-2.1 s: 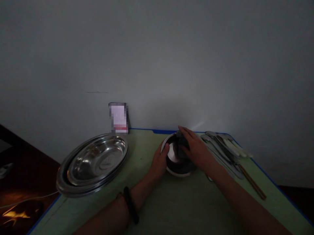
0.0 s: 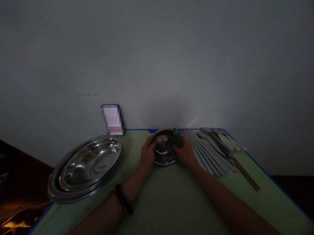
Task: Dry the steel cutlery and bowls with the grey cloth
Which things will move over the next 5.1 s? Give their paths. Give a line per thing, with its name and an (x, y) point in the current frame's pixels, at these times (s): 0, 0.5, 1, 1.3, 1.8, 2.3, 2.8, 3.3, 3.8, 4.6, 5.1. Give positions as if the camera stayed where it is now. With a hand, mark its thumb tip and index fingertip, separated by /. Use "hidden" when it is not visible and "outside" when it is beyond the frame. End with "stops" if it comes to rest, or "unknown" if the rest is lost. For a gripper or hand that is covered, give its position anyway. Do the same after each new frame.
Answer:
left hand: (157, 141)/(158, 135) (156, 140)/(157, 135) (155, 140)/(156, 135) (156, 146)/(159, 141) (156, 142)/(156, 136) (156, 142)/(154, 142) (153, 139)/(152, 133) (158, 145)/(159, 136) (155, 140)/(156, 136) (155, 143)/(155, 140) (156, 143)/(158, 137)

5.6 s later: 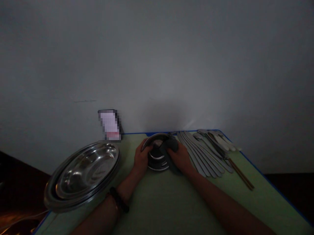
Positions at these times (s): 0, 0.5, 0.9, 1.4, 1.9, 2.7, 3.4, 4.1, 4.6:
left hand: (153, 145)/(154, 140) (152, 144)/(154, 139) (152, 144)/(154, 139) (153, 142)/(154, 138) (155, 145)/(158, 136) (151, 146)/(150, 142) (153, 142)/(153, 139) (152, 144)/(152, 132) (151, 143)/(153, 136)

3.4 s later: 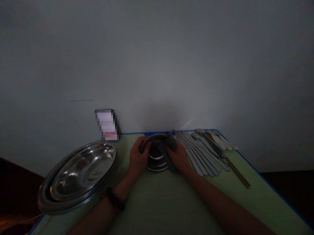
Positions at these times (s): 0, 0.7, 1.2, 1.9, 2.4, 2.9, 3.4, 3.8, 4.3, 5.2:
small steel bowl: (156, 152) (159, 151) (158, 150) (166, 121) (160, 139) (158, 127) (159, 130) (161, 134) (158, 125) (157, 127)
grey cloth: (169, 147) (170, 147) (170, 146) (178, 123) (167, 122) (171, 124) (173, 118) (173, 124) (170, 126) (174, 119)
left hand: (151, 143)/(151, 140) (150, 144)/(150, 133) (149, 144)/(151, 137) (161, 121)/(162, 121) (153, 130)/(154, 133) (155, 127)/(154, 132) (153, 128)/(154, 131) (158, 128)/(157, 133) (152, 125)/(154, 125) (153, 127)/(156, 127)
right hand: (166, 144)/(165, 142) (168, 143)/(167, 142) (168, 143)/(167, 141) (176, 116)/(175, 116) (167, 124)/(167, 123) (167, 125)/(168, 122) (166, 121)/(168, 119) (168, 125)/(169, 122) (168, 122)/(167, 121) (170, 119)/(172, 118)

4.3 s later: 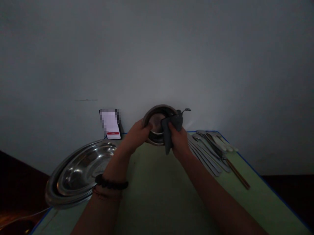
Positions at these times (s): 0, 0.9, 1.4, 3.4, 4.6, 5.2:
small steel bowl: (160, 125) (159, 127) (163, 137) (165, 122) (166, 138) (159, 139)
grey cloth: (172, 126) (176, 119) (171, 121) (176, 122) (173, 125) (168, 134)
left hand: (155, 125)/(156, 125) (155, 127)/(158, 127) (159, 131)/(161, 133) (164, 124)/(161, 117) (163, 136)/(162, 128) (155, 138)/(153, 132)
right hand: (170, 123)/(168, 122) (172, 120)/(174, 118) (168, 123)/(169, 121) (175, 120)/(176, 119) (175, 129)/(177, 128) (167, 135)/(168, 133)

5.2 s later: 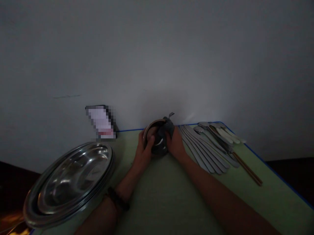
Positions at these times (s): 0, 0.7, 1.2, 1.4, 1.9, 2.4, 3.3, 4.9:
small steel bowl: (158, 137) (160, 140) (157, 140) (158, 140) (158, 141) (158, 144) hidden (153, 144)
grey cloth: (167, 130) (168, 129) (165, 129) (166, 129) (164, 133) (167, 144) (162, 146) (156, 139)
left hand: (152, 136)/(150, 129) (156, 137)/(152, 128) (150, 134)/(150, 133) (154, 135)/(151, 127) (150, 134)/(155, 131) (142, 136)/(156, 135) unknown
right hand: (166, 131)/(167, 129) (167, 128)/(168, 127) (164, 131)/(166, 129) (166, 128)/(168, 126) (160, 138)/(168, 121) (157, 159)/(150, 156) (147, 161)/(143, 149) (160, 140)/(168, 126)

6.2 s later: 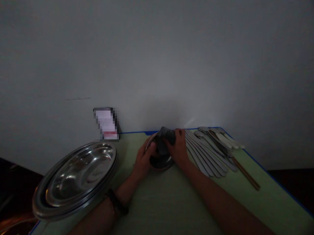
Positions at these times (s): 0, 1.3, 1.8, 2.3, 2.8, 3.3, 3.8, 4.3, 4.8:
small steel bowl: (160, 151) (157, 147) (156, 147) (155, 144) (161, 143) (155, 141) (160, 141) (159, 137) (161, 138)
grey cloth: (166, 139) (164, 140) (165, 140) (165, 139) (172, 132) (168, 135) (174, 129) (173, 129) (176, 128)
left hand: (154, 143)/(157, 135) (151, 142)/(151, 133) (152, 144)/(151, 133) (148, 142)/(147, 132) (155, 145)/(151, 138) (149, 138)/(152, 136) (156, 142)/(156, 142) (154, 140)/(153, 139) (152, 142)/(153, 131)
right hand: (164, 138)/(169, 133) (169, 139)/(169, 124) (163, 139)/(166, 137) (161, 140)/(167, 135) (169, 138)/(171, 134) (166, 137)/(169, 135) (173, 134)/(176, 135) (171, 134)/(171, 132) (174, 135)/(176, 133)

